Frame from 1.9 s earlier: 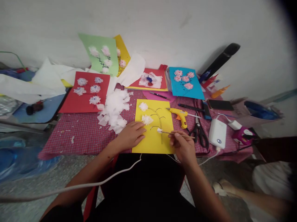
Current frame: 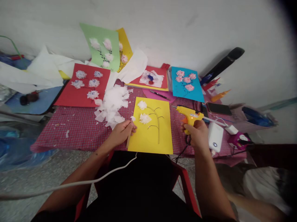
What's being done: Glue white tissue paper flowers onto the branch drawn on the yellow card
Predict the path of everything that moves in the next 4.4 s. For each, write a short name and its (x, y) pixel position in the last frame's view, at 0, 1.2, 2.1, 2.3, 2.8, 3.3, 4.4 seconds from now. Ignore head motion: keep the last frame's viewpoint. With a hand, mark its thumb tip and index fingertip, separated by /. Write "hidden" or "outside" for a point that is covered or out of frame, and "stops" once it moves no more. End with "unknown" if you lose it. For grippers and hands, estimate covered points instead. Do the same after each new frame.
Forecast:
yellow hot glue gun: (190, 116) hidden (164, 128) (169, 127) (169, 119) (169, 119) (174, 121)
thin stick-like craft tool: (129, 134) (132, 131) (132, 132) (132, 132) (132, 132) (132, 132) (135, 127)
small white tissue paper piece: (133, 118) (135, 116) (134, 116) (135, 116) (134, 117) (135, 117) (143, 121)
left hand: (134, 123)/(135, 129) (136, 121)/(137, 125) (135, 122)/(137, 126) (135, 122)/(137, 126) (135, 121)/(137, 126) (136, 121)/(137, 126) (143, 125)/(139, 132)

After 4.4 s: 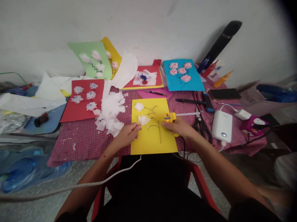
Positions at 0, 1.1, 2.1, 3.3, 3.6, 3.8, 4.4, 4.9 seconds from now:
yellow hot glue gun: (169, 118) (171, 121) (166, 117) (162, 116) (161, 116) (161, 116) (172, 116) (182, 111)
thin stick-like craft tool: (133, 131) (136, 130) (145, 128) (145, 128) (145, 128) (144, 128) (144, 129) (138, 126)
small white tissue paper piece: (140, 124) (144, 124) (152, 126) (151, 126) (151, 126) (151, 126) (151, 126) (147, 121)
left hand: (141, 127)/(138, 135) (143, 127)/(143, 131) (149, 128)/(148, 125) (148, 128)/(148, 127) (148, 128)/(147, 128) (148, 128)/(147, 127) (148, 128)/(148, 126) (144, 124)/(145, 128)
right hand: (162, 125)/(168, 128) (164, 128)/(164, 127) (162, 123)/(161, 122) (157, 123)/(155, 121) (155, 124)/(155, 121) (156, 124)/(155, 120) (164, 123)/(166, 124) (183, 109)/(179, 117)

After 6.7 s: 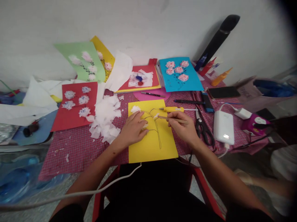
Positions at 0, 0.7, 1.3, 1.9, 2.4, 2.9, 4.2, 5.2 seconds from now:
thin stick-like craft tool: (173, 120) (158, 117) (152, 119) (138, 122) (138, 125) (139, 124) (171, 140) (162, 155)
small white tissue paper piece: (156, 117) (145, 121) (142, 124) (139, 126) stops
left hand: (147, 130)/(147, 124) (143, 131)/(145, 127) (137, 127)/(140, 120) (141, 131)/(142, 122) (141, 132)/(142, 123) (142, 132)/(143, 123) (113, 134)/(117, 128) (125, 135)/(128, 130)
right hand: (170, 120)/(168, 118) (157, 120)/(155, 120) (154, 122)/(150, 123) (144, 122)/(142, 124) (144, 122)/(144, 124) (144, 121)/(144, 122) (172, 135)/(169, 130) (176, 118)/(181, 118)

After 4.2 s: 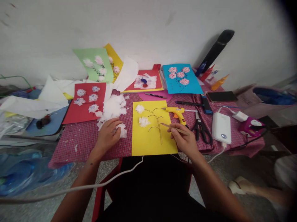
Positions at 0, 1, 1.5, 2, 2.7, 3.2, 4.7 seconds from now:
yellow hot glue gun: (177, 113) (176, 112) (189, 110) (182, 124) (167, 130) (165, 128) (160, 126)
thin stick-like craft tool: (172, 128) (164, 142) stops
left hand: (119, 127)/(123, 122) (130, 129)/(132, 125) (148, 128)/(152, 123) (148, 122)/(150, 123) stops
right hand: (172, 130)/(170, 127) (176, 117)/(181, 118) (185, 120)/(186, 115) (177, 131)/(177, 131) (168, 136)/(164, 134) (166, 134)/(163, 132) (160, 131)/(158, 130)

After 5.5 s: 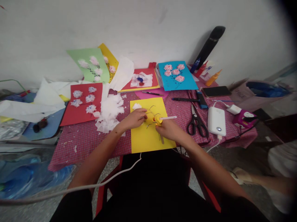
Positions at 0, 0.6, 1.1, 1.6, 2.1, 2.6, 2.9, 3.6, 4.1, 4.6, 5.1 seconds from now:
yellow hot glue gun: (158, 121) (167, 118) (173, 111) (174, 107) (169, 109) (172, 111) stops
thin stick-like craft tool: (162, 139) (162, 139) (162, 139) (162, 139) (162, 139) (157, 129) (156, 129) (151, 143) (154, 142) (161, 137) (158, 123)
small white tissue paper piece: hidden hidden hidden hidden hidden (110, 130) (114, 132) (132, 132) (137, 134) (147, 132) (148, 122)
left hand: (144, 118)/(147, 120) (144, 119)/(147, 120) (143, 119)/(147, 120) (142, 130)/(146, 126) (111, 132)/(112, 129) (112, 134)/(112, 135) (116, 131)/(114, 132) (129, 133)/(130, 133) (135, 136)/(136, 133) (144, 133)/(145, 134) (147, 122)/(147, 122)
right hand: (158, 126)/(157, 127) (164, 125)/(162, 124) (172, 114)/(173, 119) (172, 115)/(173, 115) (169, 116)/(172, 117) (163, 128)/(158, 124) (159, 129)/(155, 126) (148, 143)/(145, 144) (148, 141)/(146, 142) (155, 136)/(153, 137) (152, 124)/(151, 125)

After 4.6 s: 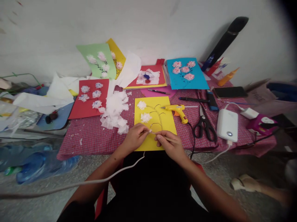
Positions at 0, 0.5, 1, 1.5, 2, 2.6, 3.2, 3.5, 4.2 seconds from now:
thin stick-like craft tool: (165, 138) (162, 123) (159, 122) (156, 119) (150, 116) (150, 117) (163, 122) (162, 124) (159, 131)
small white tissue paper piece: (150, 131) (152, 121) (149, 121) (146, 119) stops
left hand: (147, 131)/(148, 132) (151, 121)/(151, 121) (146, 125)/(146, 114) (146, 125)/(146, 114) (145, 125)/(145, 114) (145, 125)/(145, 114) (143, 125)/(143, 113) (139, 132)/(141, 129) (140, 133)/(142, 132)
right hand: (158, 136)/(156, 136) (156, 123)/(155, 124) (154, 122)/(153, 123) (150, 120)/(149, 122) (146, 116)/(146, 119) (145, 117)/(145, 120) (158, 121)/(159, 124) (158, 125)/(157, 126) (155, 131)/(155, 133)

